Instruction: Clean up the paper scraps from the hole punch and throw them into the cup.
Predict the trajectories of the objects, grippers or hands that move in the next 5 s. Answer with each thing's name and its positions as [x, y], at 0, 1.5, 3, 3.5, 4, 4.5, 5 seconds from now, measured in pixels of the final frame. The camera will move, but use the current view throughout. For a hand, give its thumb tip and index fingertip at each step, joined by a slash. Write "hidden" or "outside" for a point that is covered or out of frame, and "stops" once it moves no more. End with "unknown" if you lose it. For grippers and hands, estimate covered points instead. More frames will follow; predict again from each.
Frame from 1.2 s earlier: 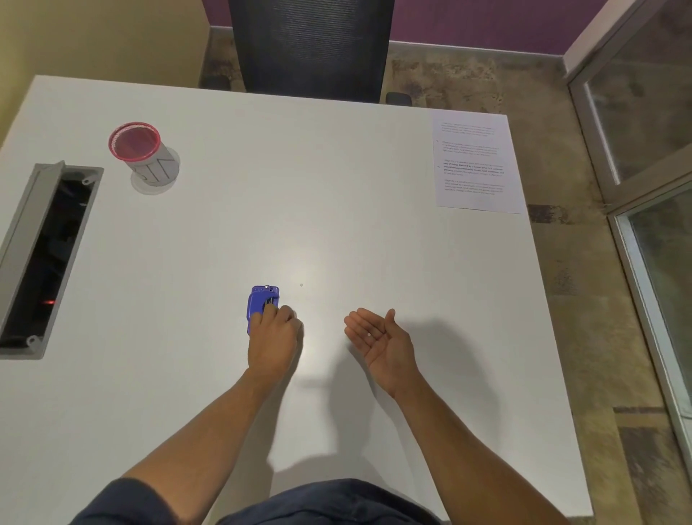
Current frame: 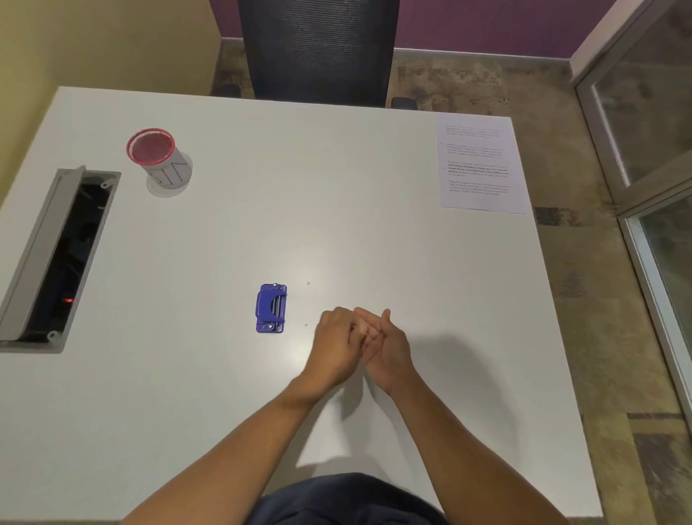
left hand: [359, 325]/[368, 343] [284, 342]/[292, 342] [349, 333]/[350, 332] [334, 332]/[342, 324] [297, 289]/[301, 292] [293, 293]/[302, 297] [308, 285]/[314, 289]

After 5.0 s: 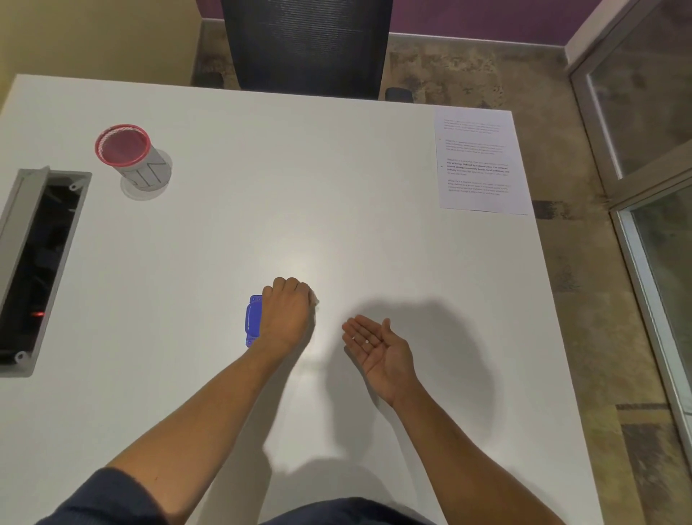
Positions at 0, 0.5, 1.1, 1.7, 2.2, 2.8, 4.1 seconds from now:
blue hole punch: [254, 319] [254, 319] [254, 319] [261, 324] [241, 318] [158, 242] [143, 224]
tiny white paper scraps: [367, 342] [361, 350] [361, 359] [338, 349] [297, 317] [195, 195] [106, 152]
left hand: [301, 297]/[307, 300] [351, 336]/[349, 349] [328, 337]/[333, 339] [251, 321]/[240, 314] [228, 322]/[235, 316] [142, 241]/[146, 237] [130, 210]/[120, 204]
right hand: [383, 319]/[354, 322] [369, 329]/[348, 330] [379, 338]/[349, 341] [352, 329]/[324, 333] [311, 296]/[285, 303] [212, 177]/[184, 183] [76, 96]/[86, 89]

